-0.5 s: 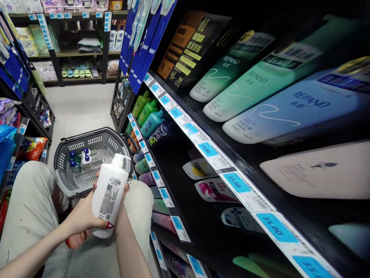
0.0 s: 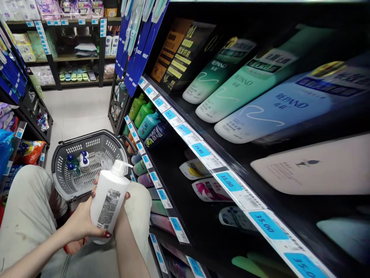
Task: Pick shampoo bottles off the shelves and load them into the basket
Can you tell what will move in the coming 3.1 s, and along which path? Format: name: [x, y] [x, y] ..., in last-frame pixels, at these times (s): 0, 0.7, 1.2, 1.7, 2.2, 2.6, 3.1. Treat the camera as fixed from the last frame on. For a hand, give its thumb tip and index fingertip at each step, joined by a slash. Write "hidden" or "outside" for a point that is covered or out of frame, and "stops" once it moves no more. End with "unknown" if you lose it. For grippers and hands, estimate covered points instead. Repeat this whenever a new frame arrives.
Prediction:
white pump shampoo bottle: [109, 202] [104, 196] [104, 197] [100, 189] [90, 188] [99, 163] hidden
left hand: [106, 231]/[104, 202] [101, 197]/[100, 199] [102, 198]/[101, 198] [77, 175]/[80, 178] [71, 200]/[73, 185] [92, 167]/[89, 160] [100, 153]/[98, 150]
right hand: [127, 193]/[97, 182] [118, 177]/[95, 172] [119, 179]/[94, 173] [93, 194]/[109, 172] [78, 190]/[75, 182] [97, 172]/[105, 160] [108, 177]/[113, 167]

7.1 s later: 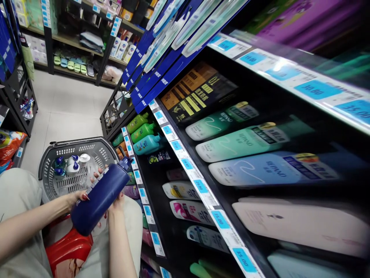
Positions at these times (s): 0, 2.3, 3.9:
navy Clear pump shampoo bottle: [101, 198] [97, 190] [94, 211]
left hand: [88, 198]/[107, 203] [97, 188]/[96, 190] [87, 176]/[86, 178]
right hand: [115, 189]/[108, 183] [109, 176]/[101, 172] [100, 227]/[96, 193]

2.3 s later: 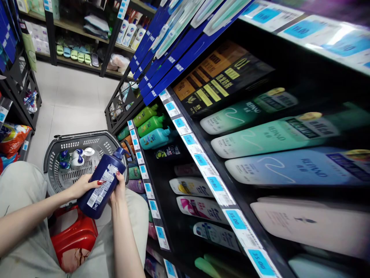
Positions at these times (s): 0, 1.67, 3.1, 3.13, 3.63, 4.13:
navy Clear pump shampoo bottle: [102, 185] [99, 206] [92, 160] stops
navy Clear pump shampoo bottle: [169, 152] [169, 152] [169, 152] [169, 152] [162, 162] [152, 175]
left hand: [103, 183]/[101, 185] [91, 170]/[91, 173] unknown
right hand: [115, 171]/[106, 167] [106, 222]/[102, 188] [149, 152]/[156, 159] [160, 152]/[169, 161] unknown

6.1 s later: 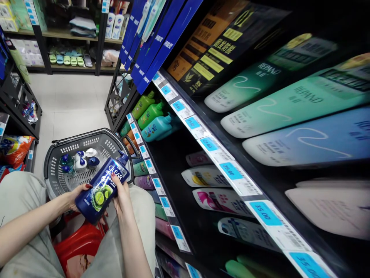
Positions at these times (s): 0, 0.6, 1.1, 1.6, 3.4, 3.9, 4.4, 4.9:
navy Clear pump shampoo bottle: [103, 190] [101, 193] [96, 194] [102, 187] [100, 186] [102, 188] [104, 196] [102, 216]
left hand: [89, 186]/[105, 202] [85, 199]/[100, 200] [79, 183]/[103, 213] [102, 202]/[99, 182] [100, 182]/[102, 189] [101, 191]/[102, 192] [95, 211]/[107, 193] [96, 191]/[97, 185]
right hand: [110, 173]/[113, 169] [118, 178]/[117, 168] unknown

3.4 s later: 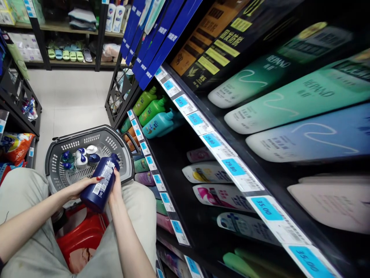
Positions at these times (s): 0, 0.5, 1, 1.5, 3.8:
navy Clear pump shampoo bottle: [101, 183] [103, 184] [106, 192] [105, 213] [95, 164]
left hand: [102, 179]/[103, 185] [103, 188]/[103, 188] [97, 207]/[109, 189] [97, 188]/[98, 182] [79, 159]/[76, 160]
right hand: [113, 168]/[102, 167] [116, 172]/[104, 167] [120, 186]/[115, 171] [114, 236]/[100, 195] [143, 138]/[150, 138]

